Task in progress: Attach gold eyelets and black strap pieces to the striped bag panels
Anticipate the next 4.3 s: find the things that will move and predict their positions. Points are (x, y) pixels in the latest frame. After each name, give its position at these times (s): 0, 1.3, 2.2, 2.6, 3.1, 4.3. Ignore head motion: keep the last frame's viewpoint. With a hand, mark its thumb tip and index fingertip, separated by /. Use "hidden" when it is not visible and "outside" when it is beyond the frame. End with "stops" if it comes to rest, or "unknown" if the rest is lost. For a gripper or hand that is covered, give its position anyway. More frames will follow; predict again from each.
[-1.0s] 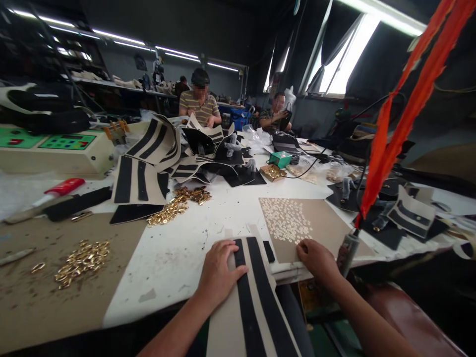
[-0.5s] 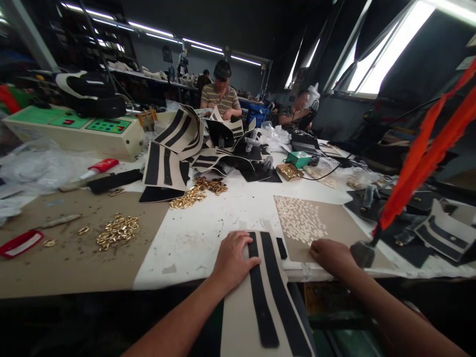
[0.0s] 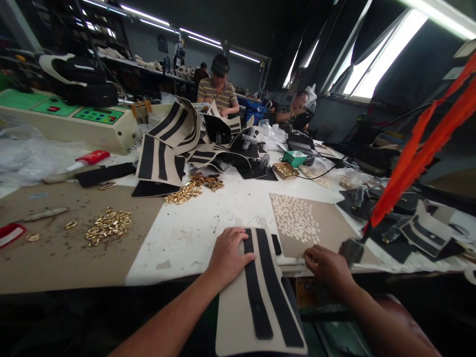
gray electric screwdriver: (351, 252) (351, 252) (351, 252) (351, 252) (345, 260) (269, 208)
right hand: (308, 256)/(309, 262) (252, 242)/(251, 248) (251, 242)/(251, 245) (271, 241)/(266, 239) (333, 260)/(336, 259) (249, 214)/(252, 221)

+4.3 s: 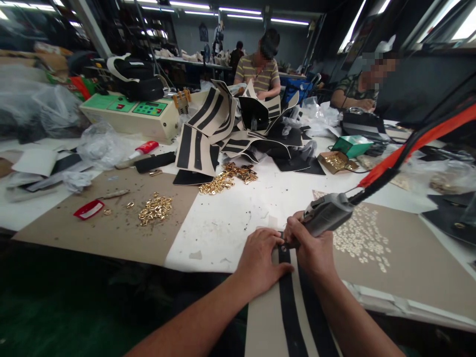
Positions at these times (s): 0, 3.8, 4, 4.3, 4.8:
beige and black striped bag panel: (290, 312) hidden (224, 346) (226, 338) (195, 312)
gray electric screwdriver: (321, 217) (434, 310) stops
gold eyelet: hidden (193, 230) (193, 230) (194, 231) (241, 226)
right hand: (288, 218)/(292, 226) (202, 222)/(200, 226) (204, 228)/(202, 227) (197, 233)/(195, 226) (244, 227)/(243, 226)

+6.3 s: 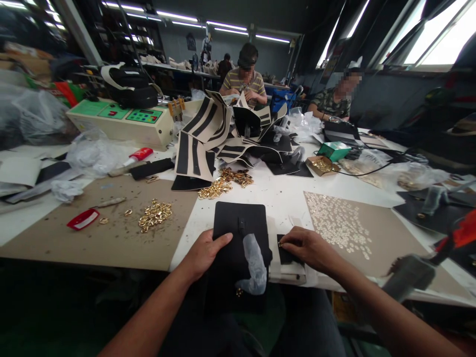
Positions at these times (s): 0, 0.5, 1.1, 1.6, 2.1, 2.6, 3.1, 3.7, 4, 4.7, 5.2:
beige and black striped bag panel: (238, 256) (240, 256) (240, 256) (241, 256) (240, 261) (275, 311) (314, 343) (294, 295) (293, 291) (290, 291) (295, 284)
gold eyelet: (280, 245) (280, 245) (280, 245) (281, 246) (280, 244) (292, 253) (292, 253) hidden hidden hidden hidden
left hand: (234, 234)/(238, 230) (234, 233)/(238, 229) (235, 233)/(238, 231) (234, 234)/(238, 230) (235, 238)/(237, 236) outside/(283, 311) (302, 324)/(285, 282) (284, 245)/(284, 242) (283, 242)/(284, 238) (278, 240)/(271, 217) (281, 246)/(283, 235)
right hand: (285, 244)/(281, 247) (285, 246)/(282, 248) (285, 247)/(280, 249) (285, 246)/(280, 246) (290, 245)/(283, 242) outside/(272, 302) (330, 311)/(311, 316) (294, 244)/(291, 242) (293, 241)/(289, 240) (289, 242)/(291, 238) (313, 237)/(311, 234)

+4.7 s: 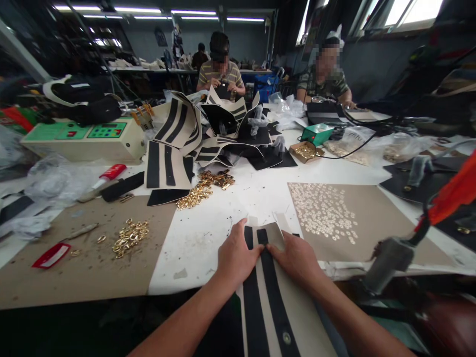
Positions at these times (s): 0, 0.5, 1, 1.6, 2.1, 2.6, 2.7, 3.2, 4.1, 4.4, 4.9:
beige and black striped bag panel: (274, 296) (278, 288) (276, 298) (274, 310) (278, 310) (278, 308) (276, 307) (278, 310) (279, 305) (275, 301) (271, 298)
gray electric screwdriver: (387, 264) (387, 264) (387, 264) (387, 264) (387, 264) (387, 264) (387, 264) (387, 264) (388, 252) (302, 214) (287, 216)
left hand: (259, 244)/(250, 221) (263, 249)/(264, 238) (263, 252)/(264, 240) (265, 253)/(264, 242) (268, 259)/(265, 246) stops
right hand: (272, 243)/(276, 237) (294, 235)/(293, 231) (315, 239)/(311, 240) (317, 259)/(316, 263) (315, 257)/(317, 261) (263, 245)/(267, 251) (263, 246)/(266, 250) (265, 244)/(268, 249) (351, 246)/(348, 248) (273, 218)/(282, 225) (259, 224)/(269, 232)

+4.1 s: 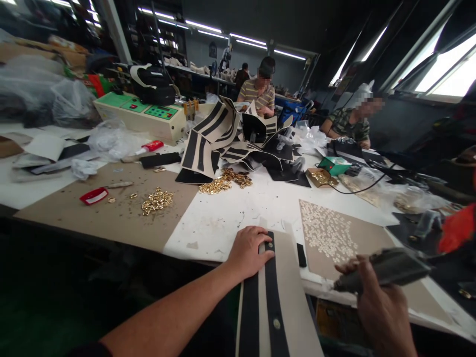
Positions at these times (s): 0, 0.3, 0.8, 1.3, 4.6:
beige and black striped bag panel: (274, 297) (272, 295) (271, 292) (266, 281) (192, 170)
gray electric screwdriver: (385, 270) (319, 214) (303, 216) (291, 218) hidden
left hand: (271, 255)/(272, 244) (273, 256)/(272, 244) (273, 256)/(272, 244) (271, 253)/(271, 243) (181, 218)/(205, 219)
right hand: (353, 257)/(349, 263) (294, 212)/(298, 221) (277, 216)/(283, 227) (268, 221)/(274, 230) (208, 157)/(208, 155)

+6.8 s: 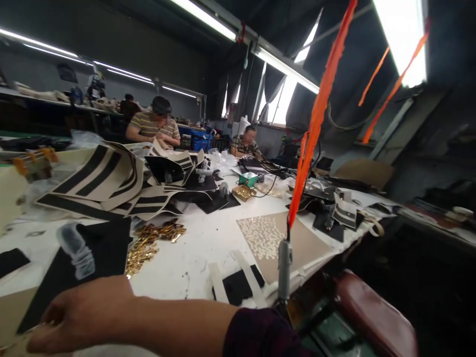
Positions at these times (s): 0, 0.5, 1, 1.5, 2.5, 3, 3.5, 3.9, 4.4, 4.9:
beige and black striped bag panel: hidden hidden outside outside outside outside outside outside outside (252, 347)
gold eyelet: hidden (238, 279) (251, 275) (234, 292) (231, 298) (231, 295) hidden hidden hidden hidden

